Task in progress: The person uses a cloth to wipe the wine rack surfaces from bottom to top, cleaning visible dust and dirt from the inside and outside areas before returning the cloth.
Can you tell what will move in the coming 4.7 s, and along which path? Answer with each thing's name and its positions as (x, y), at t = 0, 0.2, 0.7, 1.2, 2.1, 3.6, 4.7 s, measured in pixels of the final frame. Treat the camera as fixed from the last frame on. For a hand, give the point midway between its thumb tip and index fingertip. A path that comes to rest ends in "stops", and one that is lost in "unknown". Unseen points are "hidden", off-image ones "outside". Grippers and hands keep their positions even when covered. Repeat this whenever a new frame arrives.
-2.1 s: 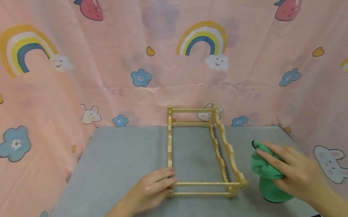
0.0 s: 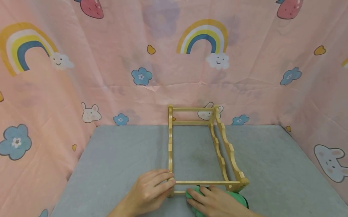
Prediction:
green cloth with black trim: (213, 200) (205, 200) (206, 200) (227, 203) (250, 198) (205, 194) (245, 196)
right hand: (195, 208) (188, 208) (189, 208) (208, 211) (235, 210) (187, 194) (226, 200)

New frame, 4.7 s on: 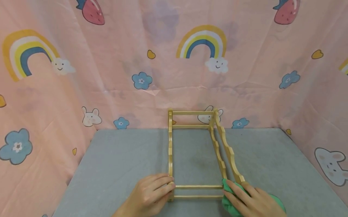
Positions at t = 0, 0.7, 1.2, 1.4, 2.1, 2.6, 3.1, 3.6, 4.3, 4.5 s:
wooden wine rack: (202, 156) (201, 155) (201, 155) (201, 156) (202, 163) (203, 162) (201, 158) (198, 156) stops
green cloth with black trim: (246, 200) (253, 196) (270, 187) (272, 185) (281, 181) (286, 180) (288, 179) (287, 180) stops
left hand: (181, 188) (181, 187) (181, 184) (178, 185) (170, 183) (166, 165) (161, 151) (156, 146) (188, 191) (185, 191)
right hand: (227, 204) (247, 201) (266, 179) (268, 174) (276, 165) (282, 162) (285, 162) (284, 162) (281, 162) (281, 163)

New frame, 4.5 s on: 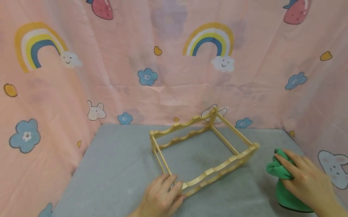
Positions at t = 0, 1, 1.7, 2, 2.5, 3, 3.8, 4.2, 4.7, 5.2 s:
wooden wine rack: (200, 153) (202, 149) stops
green cloth with black trim: (287, 180) (289, 180) (280, 181) (266, 188) (248, 190) (246, 189) (216, 182) (198, 179) (188, 179) (203, 181)
left hand: (188, 188) (171, 166) (169, 159) stops
right hand: (284, 164) (287, 162) (279, 169) (265, 182) (242, 182) (233, 179) (203, 178) (184, 178) (176, 180) (191, 181)

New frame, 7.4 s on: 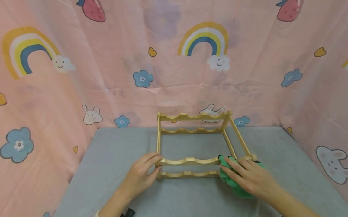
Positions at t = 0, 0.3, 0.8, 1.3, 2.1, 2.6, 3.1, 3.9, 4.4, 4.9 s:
green cloth with black trim: (239, 175) (229, 173) (207, 172) (189, 172) (214, 173) (236, 173) (259, 158) (215, 116) (191, 136) (184, 143)
left hand: (167, 162) (167, 162) (167, 162) (167, 161) (167, 162) (167, 162) (167, 162) (166, 169) (166, 173) (166, 173)
right hand: (232, 168) (220, 166) (193, 168) (174, 173) (203, 169) (224, 166) (243, 148) (210, 108) (180, 132) (174, 140)

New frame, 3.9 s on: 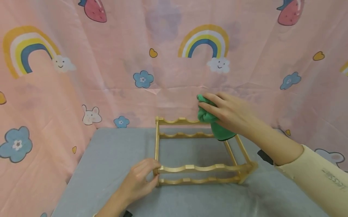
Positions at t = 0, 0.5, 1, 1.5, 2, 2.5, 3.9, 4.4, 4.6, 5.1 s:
green cloth with black trim: (215, 118) (191, 138) (184, 144) (181, 143) (196, 143) (191, 143) (188, 137) (212, 134) (222, 133) (216, 132)
right hand: (210, 110) (180, 133) (174, 141) (175, 140) (191, 137) (183, 138) (178, 129) (201, 127) (211, 125) (205, 124)

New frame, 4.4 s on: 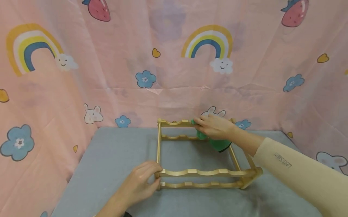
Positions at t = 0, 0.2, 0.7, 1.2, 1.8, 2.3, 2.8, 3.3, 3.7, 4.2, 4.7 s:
green cloth with black trim: (214, 135) (224, 134) (218, 133) (192, 133) (183, 136) (211, 134) (225, 133) (236, 126) (267, 127) (282, 147) (284, 161)
left hand: (167, 174) (167, 174) (167, 174) (166, 174) (166, 174) (167, 174) (167, 175) (168, 173) (177, 173) (214, 171) (247, 180)
right hand: (202, 128) (213, 126) (207, 125) (180, 125) (172, 128) (201, 125) (216, 126) (232, 116) (262, 117) (276, 135) (278, 147)

